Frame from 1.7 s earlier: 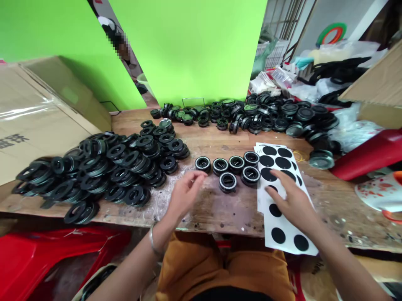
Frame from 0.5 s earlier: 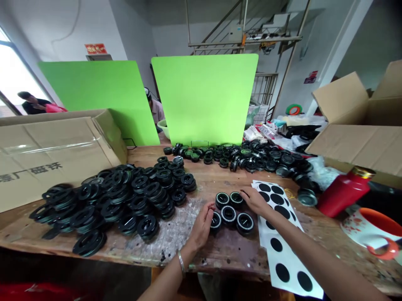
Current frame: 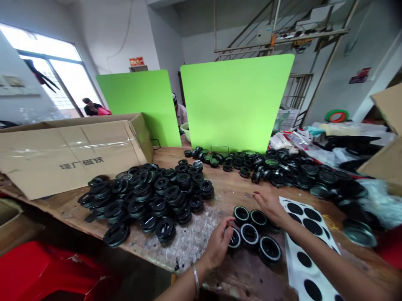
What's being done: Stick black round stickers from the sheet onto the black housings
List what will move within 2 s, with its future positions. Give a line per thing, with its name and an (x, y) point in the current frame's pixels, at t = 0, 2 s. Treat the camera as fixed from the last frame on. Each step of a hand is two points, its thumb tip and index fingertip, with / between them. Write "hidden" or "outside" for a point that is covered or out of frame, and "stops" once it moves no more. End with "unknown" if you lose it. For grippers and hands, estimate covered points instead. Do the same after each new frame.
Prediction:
left hand: (232, 229)/(236, 221) (236, 207)/(237, 203)
right hand: (255, 195)/(251, 195) (207, 166)/(205, 161)

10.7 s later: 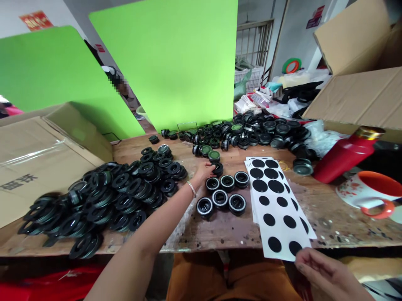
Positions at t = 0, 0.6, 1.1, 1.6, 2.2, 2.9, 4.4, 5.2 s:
black housing with silver rim: (205, 207) (208, 204) (199, 207) (194, 212) stops
black housing with silver rim: (227, 182) (227, 182) (217, 187) (214, 191) stops
black housing with silver rim: (241, 179) (242, 179) (229, 182) (230, 188) stops
black housing with silver rim: (220, 199) (220, 199) (213, 204) (210, 212) (211, 208) stops
black housing with silver rim: (237, 203) (237, 203) (229, 211) (229, 215) stops
black ring sticker: (259, 186) (259, 186) (259, 186) (259, 186) (259, 186) (260, 186) (260, 187) (234, 222)
left hand: (216, 165)/(216, 166) (215, 201)/(213, 186) (207, 205)/(205, 191) (227, 213)/(227, 196) (263, 201)/(255, 179) (252, 185)/(251, 172) (262, 204)/(260, 168) (239, 229)/(233, 229)
right hand: (298, 256)/(298, 269) (247, 187)/(246, 176) (223, 187)/(221, 181) (266, 181)/(264, 181) (255, 176)/(257, 176) (262, 182)/(262, 178) (260, 184)/(260, 187) (246, 223)/(244, 218)

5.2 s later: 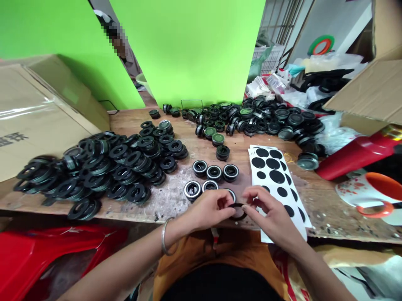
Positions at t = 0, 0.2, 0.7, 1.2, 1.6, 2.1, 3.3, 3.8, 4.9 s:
black housing with silver rim: (229, 196) (229, 196) (225, 201) (226, 211) stops
black ring sticker: (237, 205) (221, 201) (229, 192) (226, 213) (223, 210) stops
left hand: (237, 211)/(231, 210) (220, 206)/(215, 204) (219, 217)/(215, 203) (219, 210)/(219, 212) (218, 208)/(217, 209) (218, 206)/(216, 208) stops
right hand: (246, 207)/(244, 202) (236, 207)/(238, 206) (238, 194)/(240, 196) (236, 207)/(239, 211) (234, 206)/(236, 211) (232, 205)/(232, 206) (232, 205)/(232, 205) (231, 204)/(232, 205) (234, 206)/(237, 212)

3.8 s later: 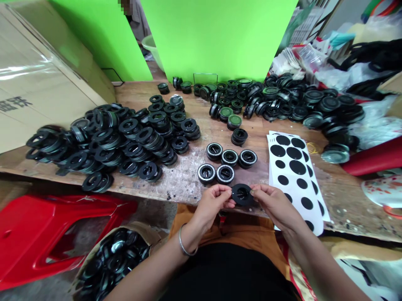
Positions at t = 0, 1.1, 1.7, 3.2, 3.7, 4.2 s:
black housing with silver rim: (242, 196) (241, 196) (243, 198) (155, 97) hidden hidden
black ring sticker: (242, 195) (241, 195) (243, 196) (154, 95) hidden hidden
white sheet of black round stickers: (293, 183) (293, 183) (293, 183) (293, 183) (289, 185) (286, 186)
left hand: (235, 191)/(232, 192) (236, 193)/(232, 190) (238, 192)/(238, 189) (162, 96)/(156, 96) unknown
right hand: (249, 190)/(248, 191) (251, 192)/(254, 198) (243, 184)/(250, 189) (297, 179)/(295, 181) (297, 161)/(299, 162) (301, 165)/(303, 170)

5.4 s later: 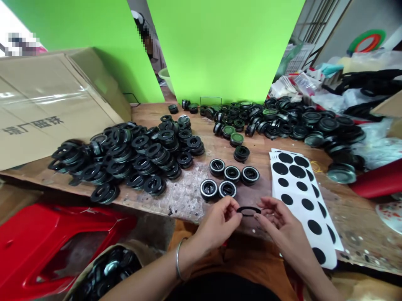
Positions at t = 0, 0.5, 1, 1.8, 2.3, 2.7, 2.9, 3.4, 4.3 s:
black housing with silver rim: (227, 190) (227, 190) (234, 198) (244, 209) stops
black ring sticker: (249, 210) (245, 217) (268, 211) (257, 212) (247, 209) (244, 207) stops
left hand: (244, 215)/(240, 213) (235, 220)/(240, 212) (237, 196)/(239, 191) (241, 204)/(232, 208) (239, 204)/(235, 211) (237, 203)/(234, 209) (236, 203)/(233, 210) (236, 203)/(234, 210) (239, 204)/(235, 203)
right hand: (257, 214)/(259, 204) (253, 218)/(253, 224) (277, 212)/(280, 221) (266, 209)/(263, 211) (256, 205)/(253, 203) (254, 204)/(252, 202) (254, 203)/(252, 202) (252, 204)/(252, 201) (253, 204)/(257, 212)

